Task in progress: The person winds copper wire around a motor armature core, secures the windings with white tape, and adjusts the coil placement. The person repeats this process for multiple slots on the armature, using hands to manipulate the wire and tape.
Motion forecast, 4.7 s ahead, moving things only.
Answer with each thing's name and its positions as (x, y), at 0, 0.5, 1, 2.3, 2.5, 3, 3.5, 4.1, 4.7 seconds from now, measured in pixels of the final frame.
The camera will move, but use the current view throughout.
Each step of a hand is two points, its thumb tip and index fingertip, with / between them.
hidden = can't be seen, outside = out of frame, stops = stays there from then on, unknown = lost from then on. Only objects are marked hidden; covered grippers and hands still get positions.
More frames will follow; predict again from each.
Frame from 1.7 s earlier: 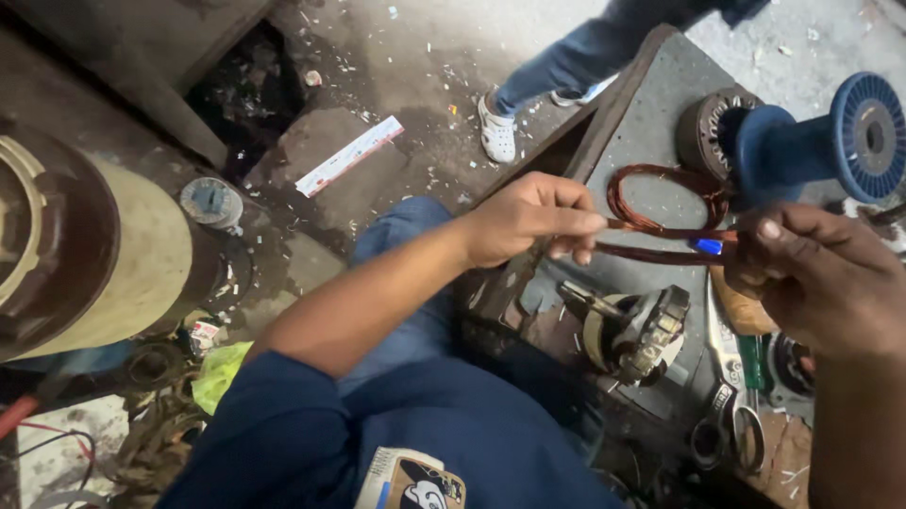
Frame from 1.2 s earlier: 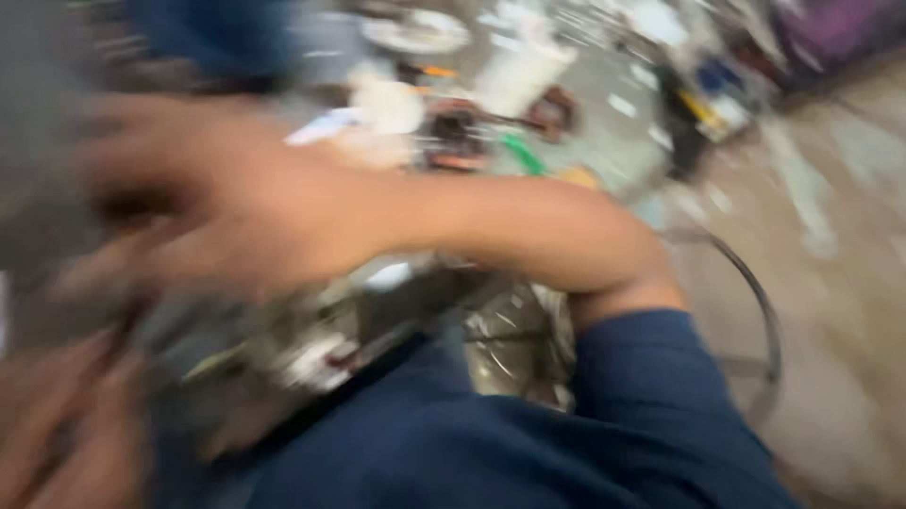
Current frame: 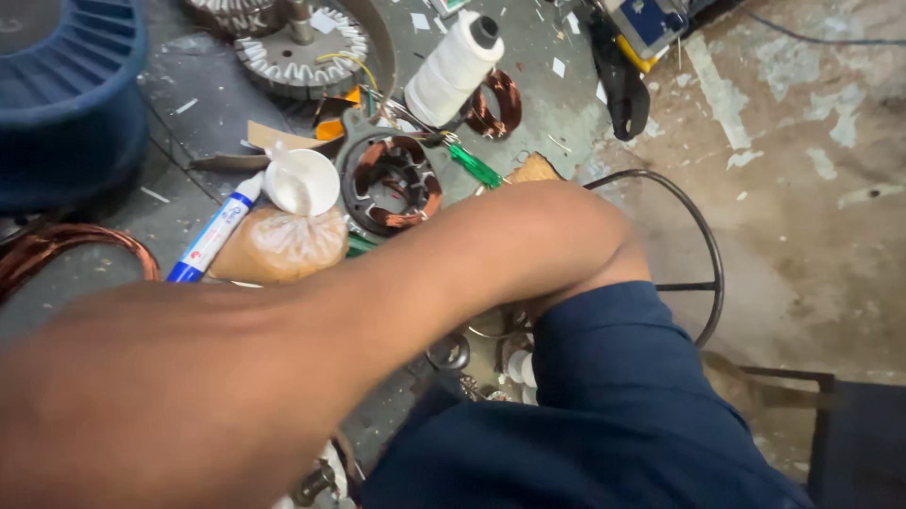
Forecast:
copper wire coil: hidden hidden hidden (194, 329) (156, 350) (155, 353) (165, 327) (132, 354) (147, 367)
left hand: (245, 348)/(223, 315) (231, 350)/(210, 307) (210, 355)/(171, 295) (169, 442)/(152, 437) (164, 446)/(138, 441) (154, 454)/(130, 443) (166, 428)/(137, 425) (164, 448)/(122, 422) (133, 457)/(24, 476)
right hand: (103, 441)/(81, 400) (103, 444)/(107, 407) outside (267, 366)/(237, 344) (201, 408)/(156, 419) (202, 400)/(175, 407) (220, 371)/(172, 387) (206, 415)/(144, 433) (153, 357)/(89, 369)

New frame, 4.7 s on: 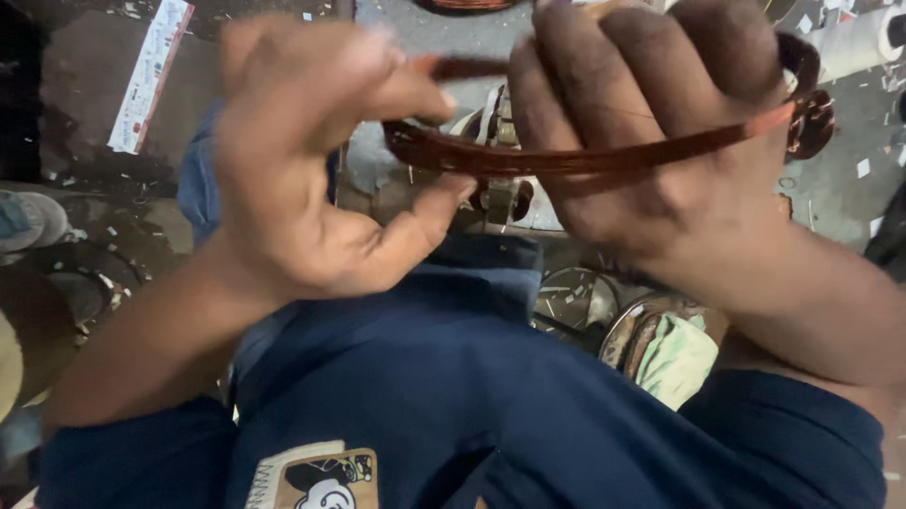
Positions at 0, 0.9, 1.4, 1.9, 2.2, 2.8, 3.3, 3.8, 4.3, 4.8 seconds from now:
copper wire coil: (595, 120) (595, 89) (533, 35) (576, 110) (578, 106) (601, 94) (585, 96) (584, 97) (579, 105) (588, 128)
left hand: (467, 165)/(452, 99) (491, 176)/(480, 117) (465, 159)/(466, 120) (466, 193)/(450, 154) (452, 178)/(450, 160) (454, 177)/(461, 161) (448, 171)/(456, 155) (446, 163)/(449, 158) (450, 166)/(446, 161) (472, 105)/(474, 88)
right hand: (581, 111)/(550, 65) (577, 12)/outside (533, 114)/(523, 87) (556, 178)/(529, 158) (558, 183)/(544, 165) (567, 174)/(544, 152) (548, 185)/(537, 157) (573, 194)/(512, 164) (572, 196)/(511, 172) (552, 206)/(623, 79)

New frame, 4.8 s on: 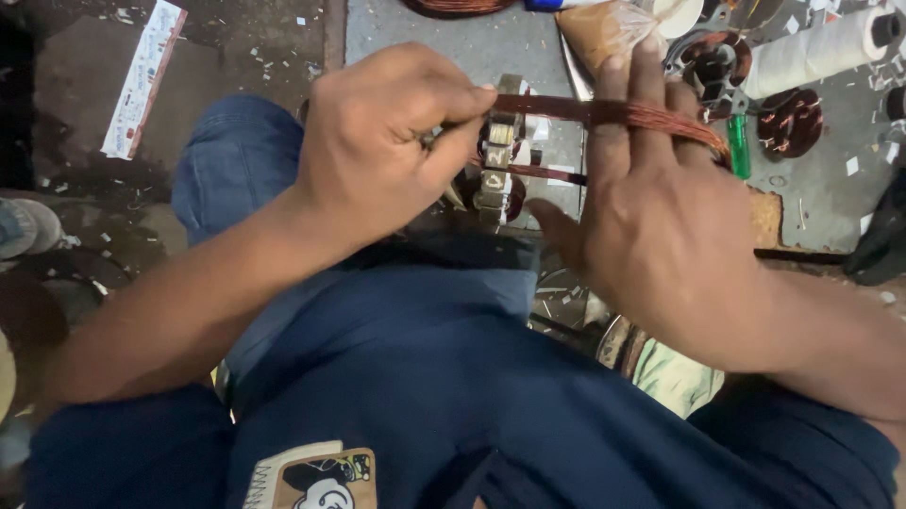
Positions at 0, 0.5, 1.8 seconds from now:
copper wire coil: (587, 134) (538, 139) (546, 140)
left hand: (479, 114)/(482, 97) (475, 123)/(478, 97) (507, 186)/(516, 160)
right hand: (554, 210)/(619, 90) (553, 126)/(554, 106) (544, 183)/(581, 147)

